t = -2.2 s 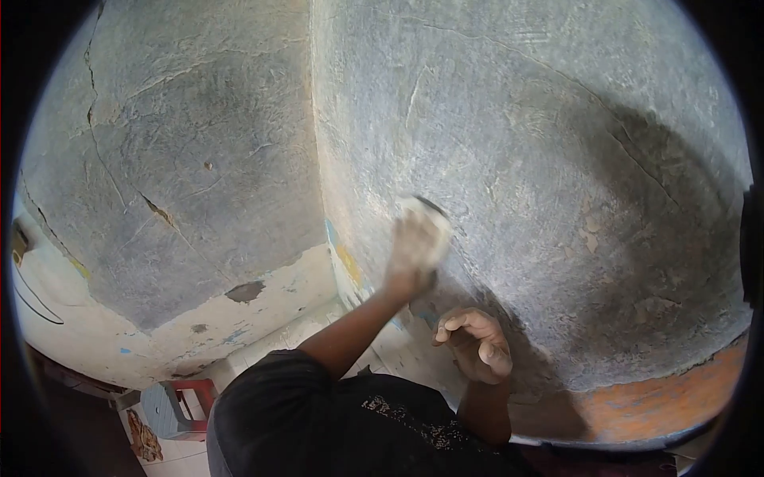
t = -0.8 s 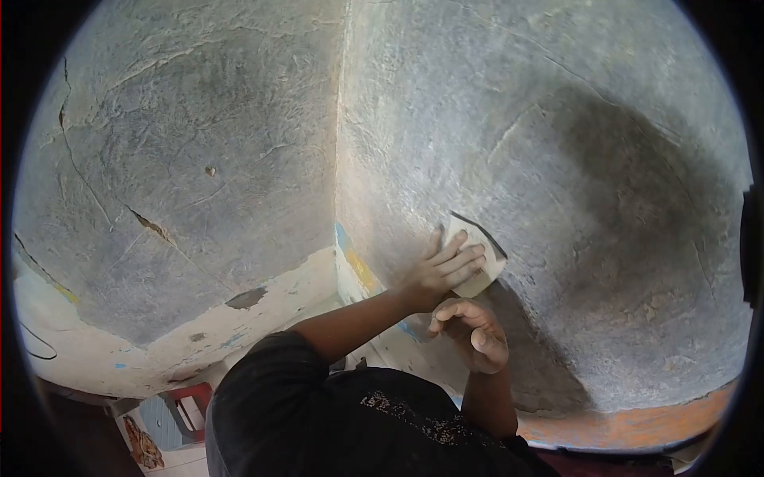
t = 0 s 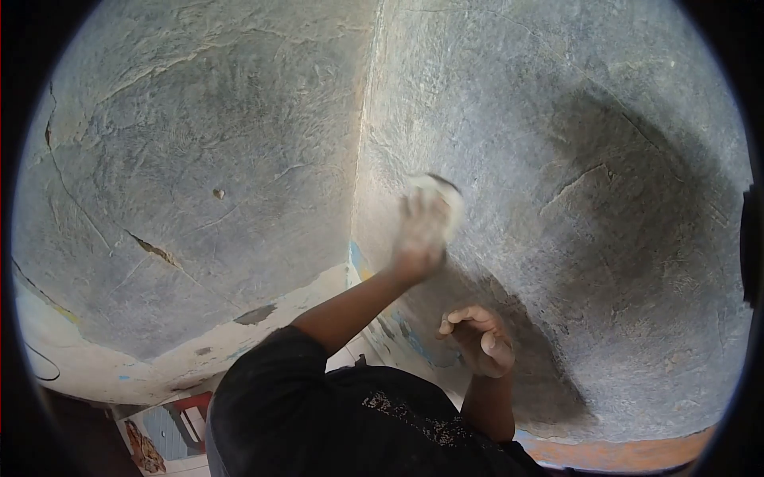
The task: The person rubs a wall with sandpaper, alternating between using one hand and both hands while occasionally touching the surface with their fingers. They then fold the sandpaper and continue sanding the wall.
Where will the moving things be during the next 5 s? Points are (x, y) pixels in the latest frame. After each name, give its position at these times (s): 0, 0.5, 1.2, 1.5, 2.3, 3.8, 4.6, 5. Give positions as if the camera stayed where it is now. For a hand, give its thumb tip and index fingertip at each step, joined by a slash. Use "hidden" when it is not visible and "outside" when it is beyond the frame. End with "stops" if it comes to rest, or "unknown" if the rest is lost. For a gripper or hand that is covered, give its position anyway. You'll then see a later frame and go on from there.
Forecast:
sheet of sandpaper: (433, 206) (458, 225) (497, 272) (491, 268) (534, 327) (462, 255) (442, 196) (523, 296)
left hand: (446, 244)/(460, 221) (464, 260)/(474, 232) (507, 302)/(517, 276) (505, 308)/(519, 282) (520, 332)/(534, 317) (439, 257)/(464, 252) (460, 251)/(476, 225) (496, 304)/(514, 278)
right hand: (489, 341)/(450, 319) (511, 363)/(471, 339) (558, 430)/(522, 411) (567, 440)/(535, 424) (559, 423)/(526, 406) (434, 328)/(400, 301) (522, 395)/(479, 371) (539, 418)/(498, 403)

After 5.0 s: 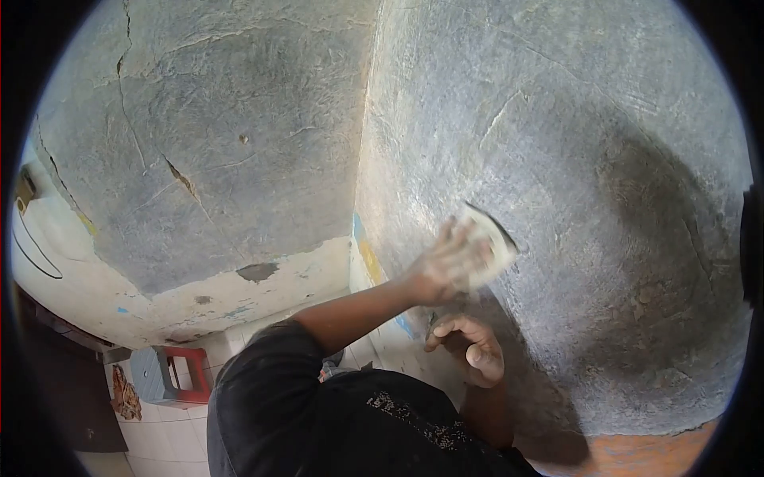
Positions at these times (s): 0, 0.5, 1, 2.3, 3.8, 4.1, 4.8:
sheet of sandpaper: (483, 244) (431, 177) (463, 205) (439, 132) (515, 254) (521, 309) (485, 278)
left hand: (457, 250)/(472, 223) (447, 224)/(455, 195) (445, 224)/(461, 193) (448, 190)/(462, 173) (500, 277)/(516, 249) (500, 327)/(524, 305) (486, 320)/(495, 291)
right hand: (477, 353)/(436, 330) (489, 353)/(448, 328) (462, 301)/(425, 280) (445, 290)/(413, 261) (529, 414)/(490, 392) (531, 422)/(494, 403) (525, 432)/(487, 411)

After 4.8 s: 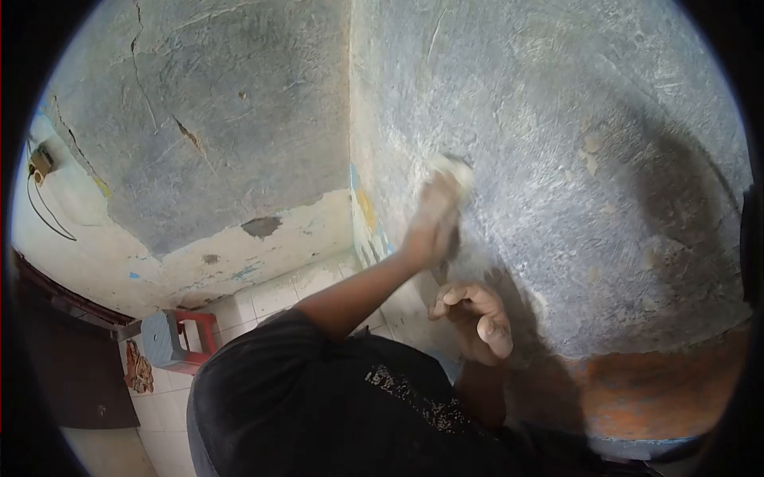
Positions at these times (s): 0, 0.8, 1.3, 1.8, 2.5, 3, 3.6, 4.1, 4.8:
sheet of sandpaper: (449, 181) (474, 220) (441, 184) (420, 131) (409, 68) outside outside (434, 49) (496, 26)
left hand: (455, 225)/(461, 196) (452, 232)/(462, 208) (435, 216)/(447, 185) (422, 165)/(432, 142) (391, 106)/(407, 95) (395, 60)/(394, 37) (406, 97)/(409, 56) (406, 118)/(411, 70) (411, 133)/(411, 85)
right hand: (489, 330)/(444, 301) (463, 310)/(423, 285) (438, 280)/(403, 264) (404, 216)/(381, 203) (350, 108)/(349, 82) (459, 29)/outside (471, 55)/(437, 22) (442, 56)/(437, 44) (463, 82)/(455, 59)

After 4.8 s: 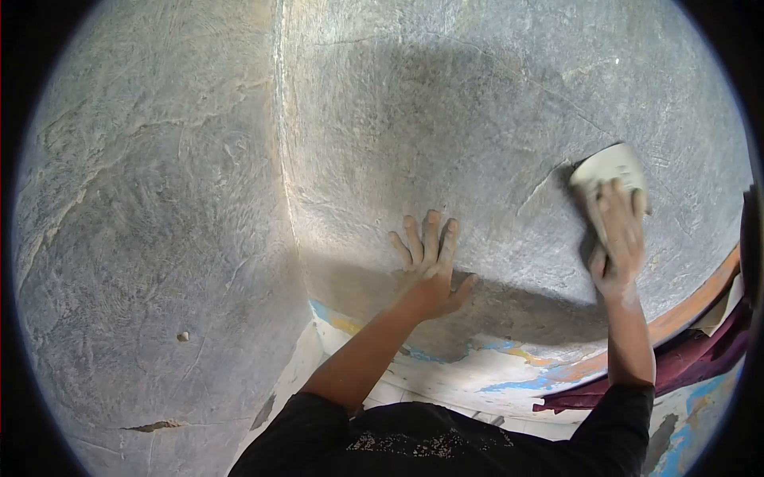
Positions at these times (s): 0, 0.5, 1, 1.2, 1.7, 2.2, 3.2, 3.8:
sheet of sandpaper: (609, 185) (582, 201) (545, 252) (567, 232) (662, 209) (608, 215) (625, 231) (599, 267)
right hand: (577, 241)/(564, 215) (587, 242)/(580, 222) (574, 259)/(559, 236) (570, 273)/(552, 258) (622, 251)/(619, 218) (596, 257)/(596, 228) (569, 277)/(562, 253) (576, 304)/(577, 279)

